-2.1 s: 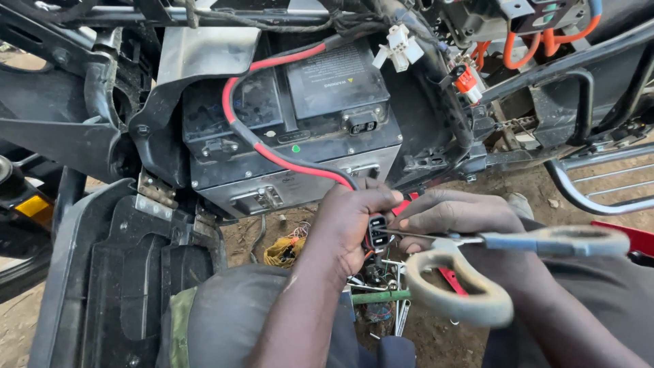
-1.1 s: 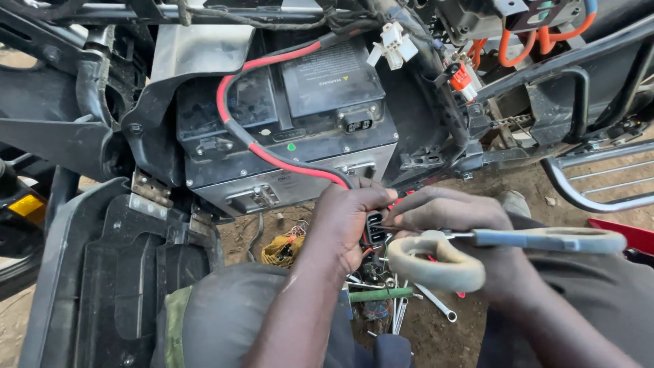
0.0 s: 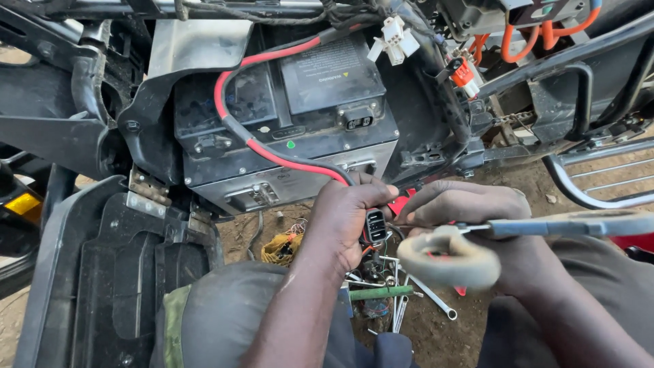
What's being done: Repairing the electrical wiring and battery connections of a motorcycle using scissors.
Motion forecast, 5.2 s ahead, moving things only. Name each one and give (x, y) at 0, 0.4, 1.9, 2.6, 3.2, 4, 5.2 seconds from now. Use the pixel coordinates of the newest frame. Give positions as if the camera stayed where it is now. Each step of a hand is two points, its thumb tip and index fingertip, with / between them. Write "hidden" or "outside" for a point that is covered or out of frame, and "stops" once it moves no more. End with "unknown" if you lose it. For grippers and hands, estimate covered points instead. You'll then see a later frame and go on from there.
grey-handled scissors: (465, 231) (459, 232) (450, 243) (456, 237) (452, 238) (454, 235) (477, 226)
right hand: (413, 249)/(422, 235) (412, 248)/(414, 235) (399, 249)/(401, 230) (405, 256)/(403, 231) (404, 240)/(413, 236) (407, 239)/(412, 232) (421, 225)/(404, 221)

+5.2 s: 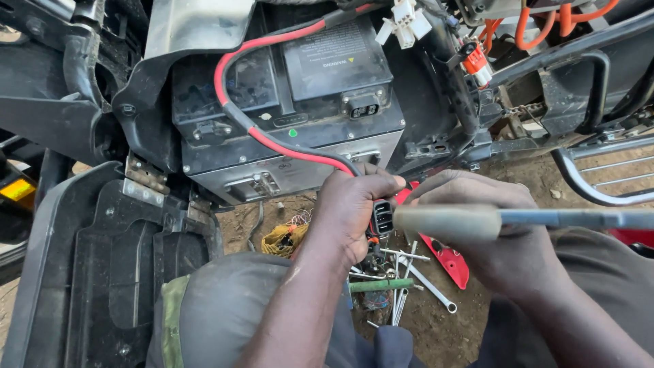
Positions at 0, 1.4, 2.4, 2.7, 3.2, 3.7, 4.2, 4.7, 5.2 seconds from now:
grey-handled scissors: (485, 220) (506, 174) (494, 214) (460, 217) (453, 216) (454, 221) (463, 231) (453, 214) (447, 223)
red and black battery cable with plug: (255, 132) (247, 123) (207, 105) (211, 110) (213, 114) (216, 115) stops
left hand: (402, 185)/(391, 187) (404, 169)/(393, 167) (372, 155)/(365, 157) (372, 156)/(366, 161) (371, 157)/(362, 159) (370, 158)/(361, 161) (374, 165)/(365, 169) stops
right hand: (426, 218)/(408, 214) (458, 191)/(440, 188) (424, 221)/(425, 200) (415, 219)/(409, 200) (407, 205)/(385, 173) (412, 216)/(400, 193) (412, 213)/(403, 218) (408, 218)/(399, 196) (410, 218)/(400, 199)

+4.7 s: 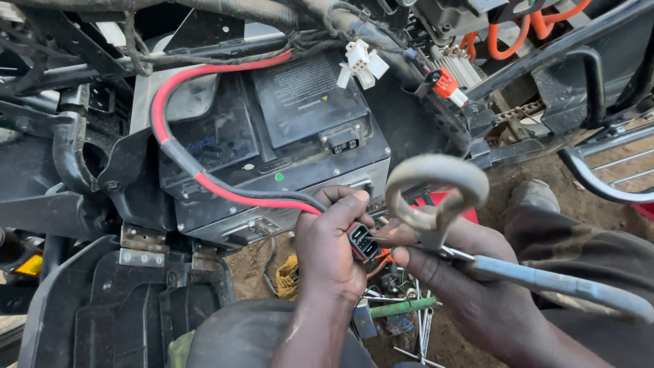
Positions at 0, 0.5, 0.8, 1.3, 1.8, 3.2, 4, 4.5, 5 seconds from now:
grey-handled scissors: (446, 250) (438, 263) (447, 248) (446, 252) (424, 272) (439, 268) (443, 257) (457, 244) (445, 256)
right hand: (399, 259)/(387, 236) (399, 261)/(386, 241) (397, 252)/(381, 239) (398, 256)/(385, 239) (407, 271)/(392, 263) (397, 264)/(382, 234) (399, 259)/(387, 239) (404, 250)/(399, 234) (398, 258)/(388, 239)

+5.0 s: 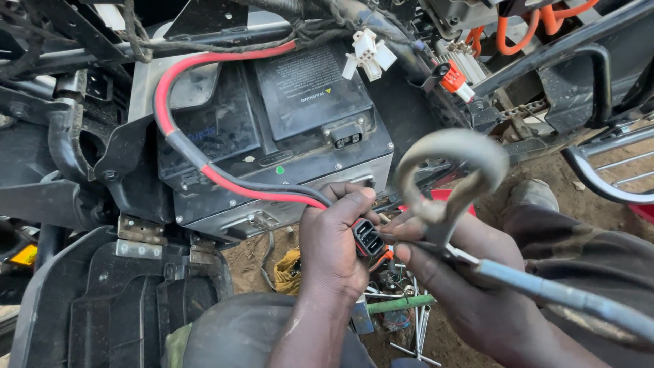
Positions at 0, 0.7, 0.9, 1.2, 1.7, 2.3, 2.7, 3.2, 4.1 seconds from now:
grey-handled scissors: (450, 251) (454, 245) (439, 262) (456, 247) (453, 245) (455, 243) (455, 246) (600, 164) (477, 196)
red and black battery cable with plug: (206, 169) (207, 169) (207, 168) (208, 170) (210, 168) (210, 169) (211, 169) (203, 146) (177, 115)
left hand: (371, 193)/(364, 197) (373, 194)/(365, 200) (371, 200)/(367, 202) (375, 196)/(368, 202) (375, 195)/(366, 201) (375, 194)/(366, 199) (375, 194)/(366, 199) (365, 184)/(354, 176) (373, 53)/(342, 82)
right hand: (402, 253)/(392, 234) (405, 248)/(398, 239) (401, 261)/(392, 241) (405, 251)/(396, 238) (404, 249)/(396, 236) (402, 252)/(396, 234) (406, 251)/(398, 233) (518, 184)/(513, 168) (445, 208)/(435, 209)

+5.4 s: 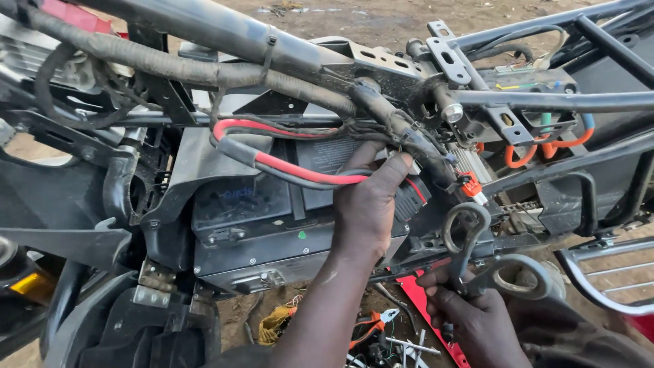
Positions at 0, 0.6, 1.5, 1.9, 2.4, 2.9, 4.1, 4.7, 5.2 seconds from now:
grey-handled scissors: (465, 284) (469, 300) (501, 206) (483, 195) (510, 230) (522, 220) (413, 114) (401, 147) (594, 125)
red and black battery cable with plug: (261, 160) (265, 166) (262, 154) (269, 142) (285, 134) (277, 148) (287, 134) (311, 141) (288, 144)
cluster of white wire connectors: (401, 160) (389, 155) (396, 165) (387, 160) (391, 162) (397, 159) (406, 161) hidden hidden
left hand: (407, 158)/(407, 148) (407, 152)/(409, 139) (400, 157)/(398, 137) (412, 160)/(406, 145) (413, 159)/(402, 141) (414, 162)/(414, 147) (394, 144)/(408, 153) (402, 171)/(403, 167) (400, 153)/(404, 146)
right hand: (432, 289)/(425, 285) (436, 306)/(426, 300) (467, 200)/(471, 182) (467, 203)/(466, 206) (476, 213)/(478, 197) (483, 211)/(482, 195) (415, 137)/(430, 120) (420, 140)/(426, 134) (513, 100)/(530, 109)

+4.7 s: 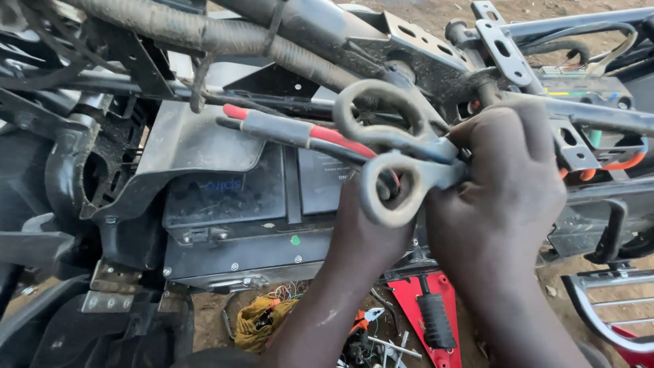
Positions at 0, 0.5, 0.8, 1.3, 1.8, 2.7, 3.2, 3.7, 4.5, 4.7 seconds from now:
grey-handled scissors: (424, 158) outside (563, 230) (532, 201) (512, 195) (555, 196) (555, 258) (480, 186) (477, 194) (508, 273)
red and black battery cable with plug: (312, 135) (283, 139) (281, 120) (275, 133) (269, 170) (281, 134) (284, 128) (283, 116) (279, 132) (310, 246)
orange and white wire connector: hidden (495, 201) (495, 201) (487, 175) (473, 171) (488, 182) (510, 189) hidden hidden hidden
left hand: (417, 183)/(418, 179) (421, 164)/(424, 155) (433, 171)/(438, 144) (434, 175)/(437, 166) (420, 182)/(403, 175) (436, 136)/(453, 112) (442, 123)/(457, 105) (440, 128)/(455, 107) (440, 114)/(453, 103) (434, 170)/(434, 169)
right hand: (449, 153)/(458, 147) (580, 118)/(600, 133) (522, 207)/(519, 201) (494, 192)/(497, 177) (485, 186)/(476, 166) (502, 180)/(483, 159) (522, 198)/(505, 173) (469, 181)/(469, 137) (476, 179)/(474, 140) (494, 206)/(489, 175)

